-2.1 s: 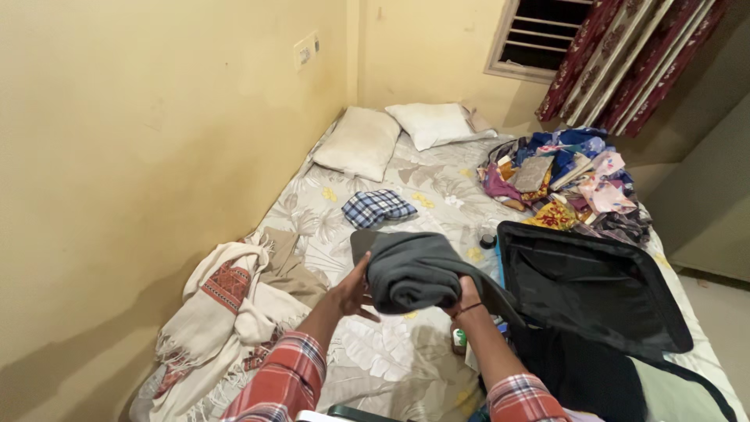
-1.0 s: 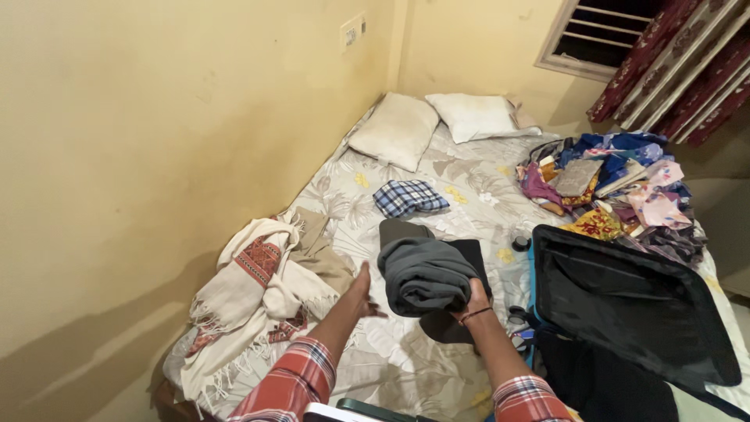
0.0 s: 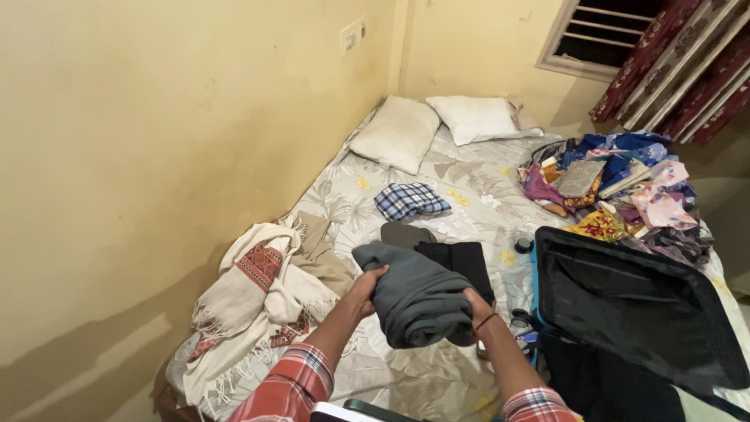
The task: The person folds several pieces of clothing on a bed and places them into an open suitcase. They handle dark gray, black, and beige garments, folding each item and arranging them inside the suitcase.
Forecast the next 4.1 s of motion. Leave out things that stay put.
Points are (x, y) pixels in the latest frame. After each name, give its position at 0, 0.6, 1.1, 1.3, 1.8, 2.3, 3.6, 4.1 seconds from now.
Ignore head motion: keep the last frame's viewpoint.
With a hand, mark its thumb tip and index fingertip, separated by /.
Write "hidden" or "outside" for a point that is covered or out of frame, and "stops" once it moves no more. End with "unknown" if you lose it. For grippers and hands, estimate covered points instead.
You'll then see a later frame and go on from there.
dark gray folded garment: (416, 295) (403, 275) (400, 271) (401, 269) (398, 285) (400, 268) (427, 256) (416, 250)
left hand: (387, 262)/(397, 267) (388, 249)/(386, 240) (388, 240)/(398, 242) (383, 241)/(397, 246) (375, 261)/(385, 268) (380, 244)/(379, 243) (406, 240)/(417, 243) (411, 255)/(414, 215)
right hand: (455, 284)/(441, 287) (433, 268)/(443, 255) (437, 250)/(422, 255) (439, 253)/(418, 264) (424, 282)/(420, 258) (417, 262)/(414, 257) (451, 261)/(436, 267) (449, 251)/(447, 253)

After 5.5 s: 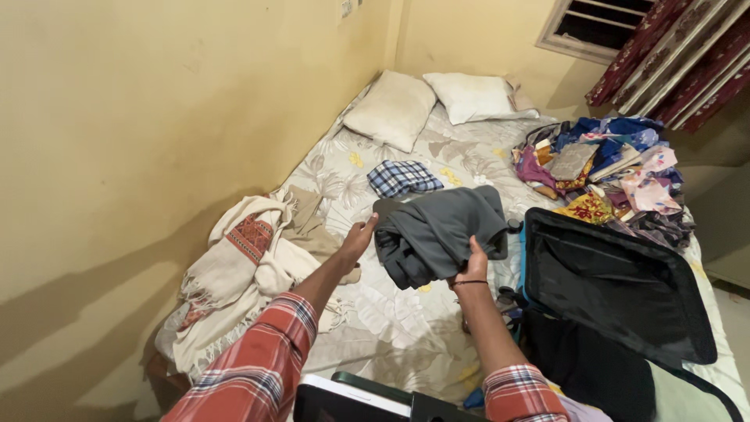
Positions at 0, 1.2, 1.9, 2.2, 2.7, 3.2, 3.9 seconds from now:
dark gray folded garment: (441, 234) (406, 263) (382, 290) (387, 284) (415, 293) (408, 308) (477, 321)
left hand: (376, 217)/(369, 227) (377, 250)/(380, 240) (359, 273)/(361, 265) (361, 274)/(362, 261) (345, 256)/(373, 275) (360, 269)/(389, 277) (423, 305)/(432, 298)
right hand: (474, 235)/(456, 232) (426, 265)/(416, 265) (412, 289)/(402, 286) (414, 292)/(399, 289) (451, 296)/(441, 290) (452, 312)/(450, 303) (572, 331)/(543, 321)

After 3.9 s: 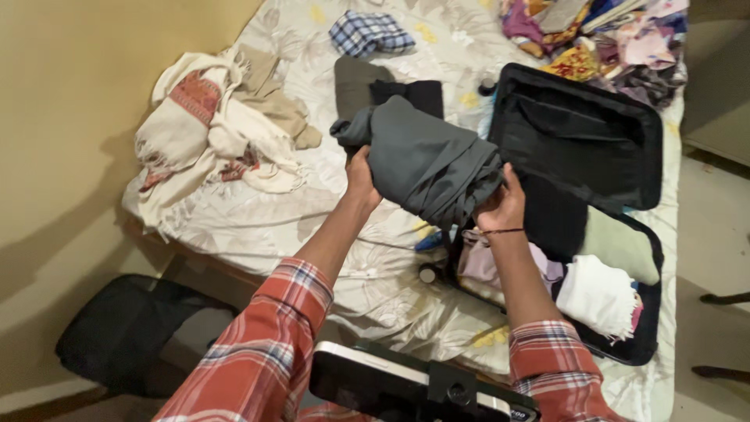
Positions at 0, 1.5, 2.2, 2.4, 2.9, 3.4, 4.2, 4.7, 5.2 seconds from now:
dark gray folded garment: (422, 161) (522, 216) (564, 246) (554, 255) (514, 263) (526, 256) (524, 261) (524, 258) (513, 251)
left hand: (370, 147)/(380, 141) (494, 176)/(500, 185) (531, 236)/(522, 212) (513, 241)/(500, 214) (471, 263)/(462, 240) (480, 259)/(473, 229) (479, 266)/(455, 227) (503, 286)/(487, 236) (487, 279)/(474, 230)
right hand: (509, 165)/(484, 159) (546, 249)/(562, 238) (592, 281)/(618, 259) (584, 286)/(616, 266) (546, 285)/(567, 273) (534, 275)/(551, 262) (526, 294)/(561, 261) (520, 304)/(545, 250) (512, 294)/(534, 238)

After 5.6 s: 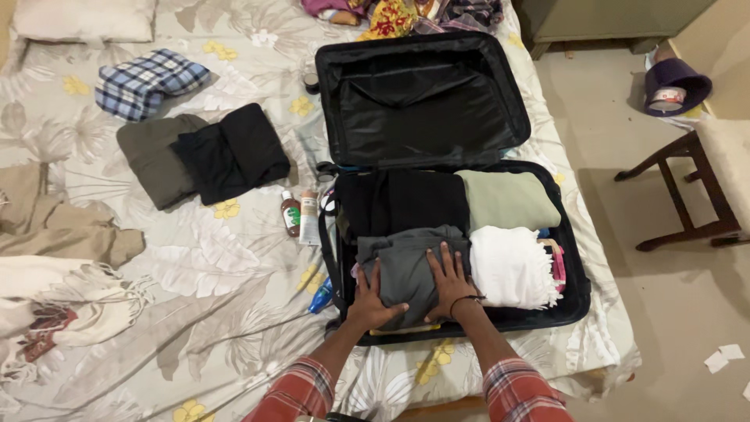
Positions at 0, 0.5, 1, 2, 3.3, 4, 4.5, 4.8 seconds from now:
dark gray folded garment: (410, 272) (414, 279) (434, 266) stops
left hand: (407, 311)/(376, 260) (386, 304)/(366, 272) (353, 308)/(345, 285) (115, 340)/(102, 320) (126, 279)/(107, 259) (171, 254)/(160, 233) (126, 245)/(115, 223) (130, 248)/(120, 228)
right hand: (429, 322)/(428, 250) (436, 324)/(448, 266) (420, 299)/(433, 265) (220, 310)/(217, 277) (247, 273)/(250, 235) (289, 263)/(296, 227) (235, 260)/(248, 226) (226, 263)/(239, 232)

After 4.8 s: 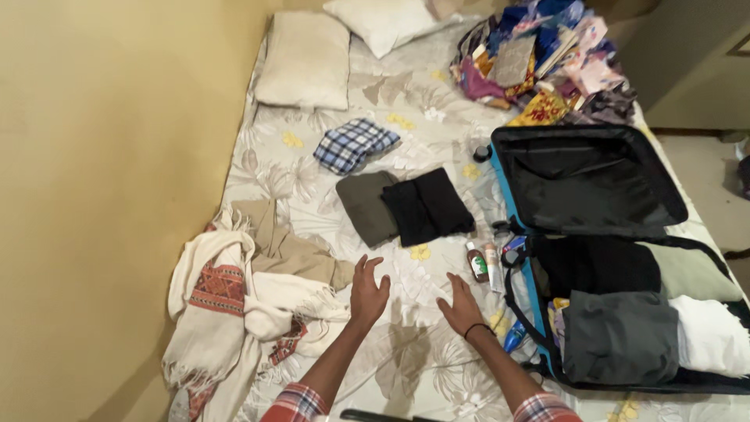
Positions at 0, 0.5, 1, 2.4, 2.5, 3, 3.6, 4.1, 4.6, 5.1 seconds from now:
black garment with white tag: (428, 207) (428, 207) (428, 207) (419, 202) (424, 206) (438, 205) (426, 212) (433, 254) (429, 253) (435, 247)
left hand: (386, 277)/(379, 258) (391, 261)/(378, 239) (383, 242)/(369, 222) (401, 242)/(391, 223) (404, 244)/(393, 223) (404, 227)/(384, 203) (415, 224)/(381, 195) (407, 243)/(405, 239) (419, 254)/(397, 219) (431, 236)/(413, 204)
right hand: (440, 300)/(450, 273) (433, 266)/(441, 242) (417, 246)/(415, 224) (437, 215)/(432, 207) (436, 207)/(434, 206) (447, 175)/(437, 176) (435, 157)/(426, 154) (463, 186)/(456, 188) (459, 195)/(460, 196) (436, 202)/(435, 196)

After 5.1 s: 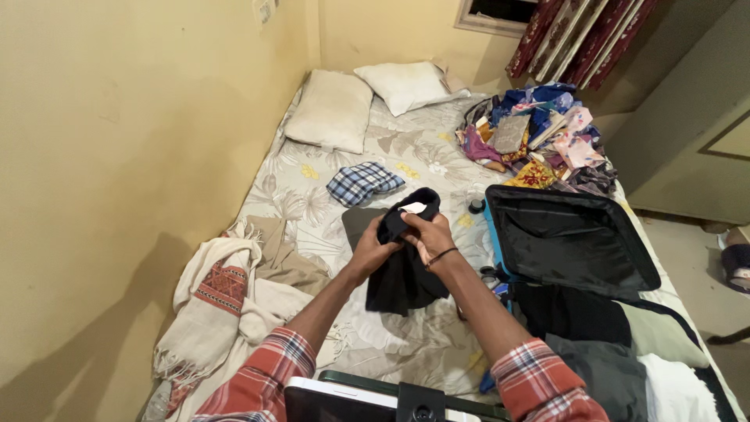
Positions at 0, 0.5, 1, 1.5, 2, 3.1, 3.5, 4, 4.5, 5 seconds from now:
black garment with white tag: (404, 254) (403, 255) (397, 267) (397, 274) (394, 271) (399, 254) (405, 241) (396, 244) (393, 252) (398, 245)
left hand: (402, 244)/(390, 218) (389, 241)/(390, 224) (392, 232)/(388, 226) (395, 239)/(391, 243) (390, 249)/(373, 228) (372, 263)/(371, 249) (347, 241)/(342, 245) (362, 210)/(368, 212) (369, 220)/(371, 214) (356, 206)/(349, 198)
right hand: (407, 215)/(407, 211) (421, 211)/(418, 216) (424, 241)/(420, 210) (413, 229)/(411, 218) (400, 235)/(398, 224) (415, 203)/(410, 200) (457, 179)/(455, 176) (427, 191)/(428, 191) (416, 203)/(418, 197) (432, 195)/(431, 192)

